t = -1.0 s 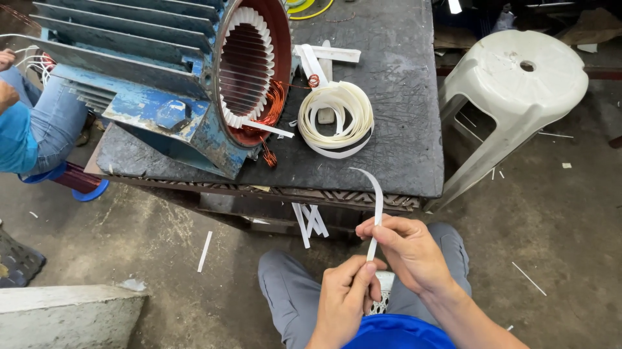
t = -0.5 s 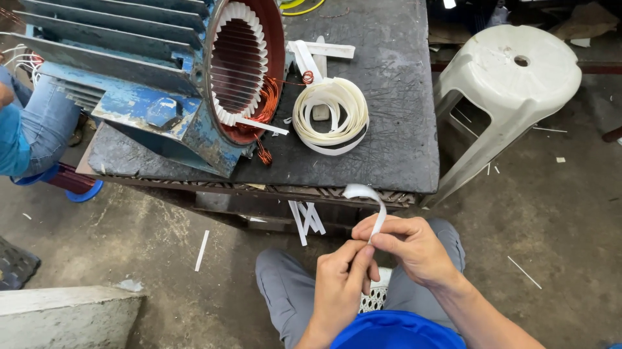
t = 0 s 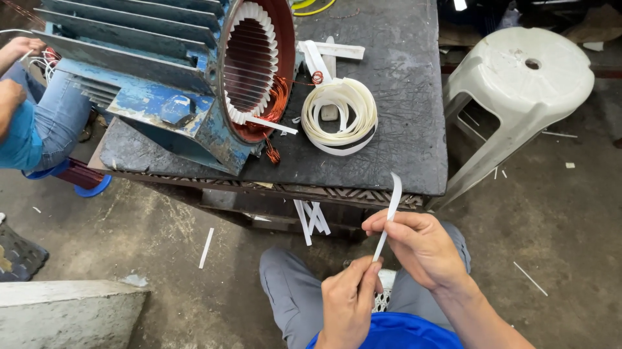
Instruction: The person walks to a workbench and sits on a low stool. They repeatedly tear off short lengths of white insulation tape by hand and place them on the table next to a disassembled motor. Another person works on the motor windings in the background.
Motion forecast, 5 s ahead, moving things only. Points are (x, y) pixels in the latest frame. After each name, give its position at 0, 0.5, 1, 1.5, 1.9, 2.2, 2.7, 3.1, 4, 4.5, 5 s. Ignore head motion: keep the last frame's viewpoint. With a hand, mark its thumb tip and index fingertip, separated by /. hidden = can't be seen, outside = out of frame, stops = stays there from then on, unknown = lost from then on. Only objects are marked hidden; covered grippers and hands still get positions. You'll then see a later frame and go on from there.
white insulation strip: (386, 231) (375, 235) (390, 244) (383, 235) (387, 236) (381, 249) (305, 256) hidden hidden hidden hidden
white insulation strip: (341, 152) (341, 152) (341, 152) (341, 152) (341, 152) (341, 152) (341, 152) (341, 152) (340, 155) (343, 170) (353, 204)
left hand: (375, 266)/(384, 267) (373, 246)/(385, 242) (386, 259)/(398, 263) (380, 243)/(393, 250) (383, 251)/(391, 257) (378, 263)/(386, 262) (283, 207)/(289, 219) (302, 176)/(294, 168) (311, 205)/(294, 199) (340, 250)/(344, 250) (356, 219)/(374, 217)
right hand: (384, 228)/(372, 228) (376, 246)/(359, 228) (391, 229)/(385, 228) (379, 243)/(370, 231) (385, 237)/(372, 237) (394, 228)/(387, 225) (352, 279)/(350, 283) (378, 262)/(374, 268) (368, 155)/(365, 150) (394, 179)/(392, 174) (402, 251)/(402, 249)

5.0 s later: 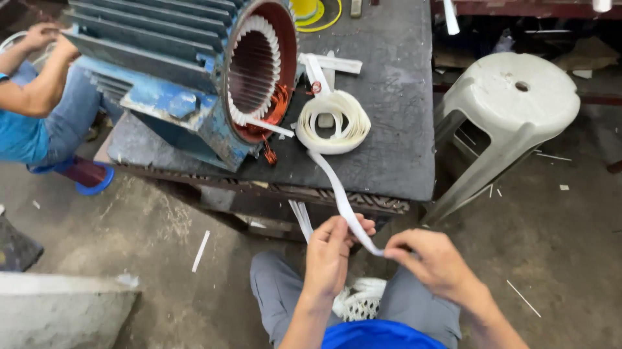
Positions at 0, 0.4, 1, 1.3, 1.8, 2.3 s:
white insulation strip: (343, 204) (340, 262) (329, 257) (314, 264) (291, 283) (365, 226)
left hand: (345, 216)/(362, 216) (339, 241)/(348, 236) (397, 253)/(390, 227) (404, 249)/(402, 257) (361, 232)/(367, 239) (368, 230)/(374, 235)
right hand: (387, 251)/(388, 250) (383, 303)/(372, 283) (385, 240)/(384, 234) (391, 239)/(389, 241) (361, 228)/(357, 230) (374, 213)/(367, 217)

